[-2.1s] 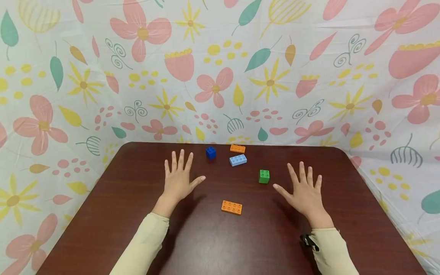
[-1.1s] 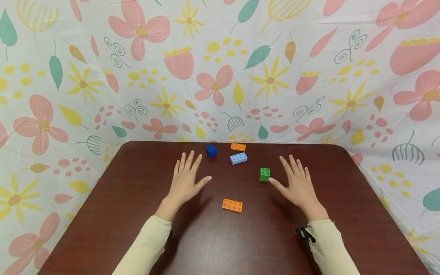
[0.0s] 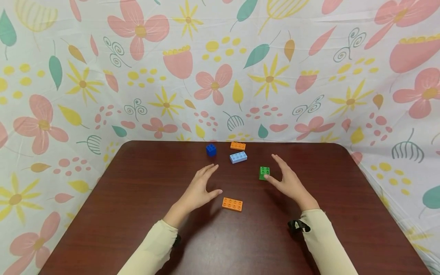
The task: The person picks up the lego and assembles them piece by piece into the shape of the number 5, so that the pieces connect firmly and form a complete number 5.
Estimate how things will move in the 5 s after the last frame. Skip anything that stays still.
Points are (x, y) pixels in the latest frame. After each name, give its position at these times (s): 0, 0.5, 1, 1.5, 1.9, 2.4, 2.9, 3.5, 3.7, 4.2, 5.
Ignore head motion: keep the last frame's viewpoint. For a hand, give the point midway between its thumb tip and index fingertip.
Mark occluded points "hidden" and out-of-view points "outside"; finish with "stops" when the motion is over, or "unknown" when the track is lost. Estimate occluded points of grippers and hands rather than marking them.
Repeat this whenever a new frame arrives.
left hand: (227, 178) (232, 184) (235, 189) (234, 197) (234, 202) stops
right hand: (275, 166) (274, 167) (273, 167) (273, 167) (272, 168) (273, 171) (273, 172) (273, 172) (273, 172) (272, 172) (264, 174)

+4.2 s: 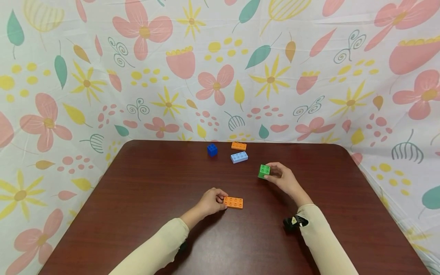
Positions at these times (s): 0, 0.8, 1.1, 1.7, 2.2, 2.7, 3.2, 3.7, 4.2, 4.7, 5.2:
green square brick: (264, 171) (257, 174) (254, 178) (246, 186) (243, 190) (241, 197) (240, 197) stops
right hand: (273, 171) (265, 174) (261, 178) (254, 186) (251, 191) (248, 196) stops

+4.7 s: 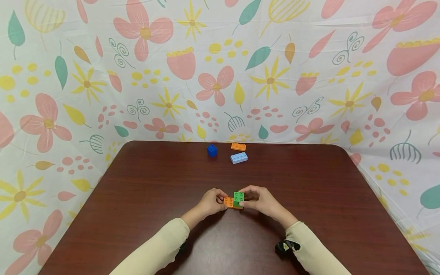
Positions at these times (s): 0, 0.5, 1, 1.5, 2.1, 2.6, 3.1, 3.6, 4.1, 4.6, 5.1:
left hand: (235, 204) (234, 204) (234, 204) (235, 204) (235, 204) (234, 204) (234, 204) (235, 204) (234, 199) (234, 188) (234, 174)

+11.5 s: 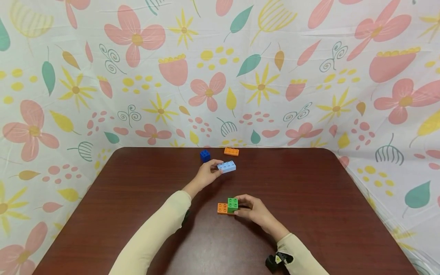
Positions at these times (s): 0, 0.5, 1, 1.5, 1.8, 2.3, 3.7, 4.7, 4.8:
light blue long brick: (226, 167) (226, 168) (226, 171) (225, 174) (224, 176) (221, 180) (223, 192) (226, 198) (226, 199)
left hand: (230, 167) (231, 168) (231, 172) (230, 175) (228, 177) (225, 181) (228, 194) (232, 202) (232, 202)

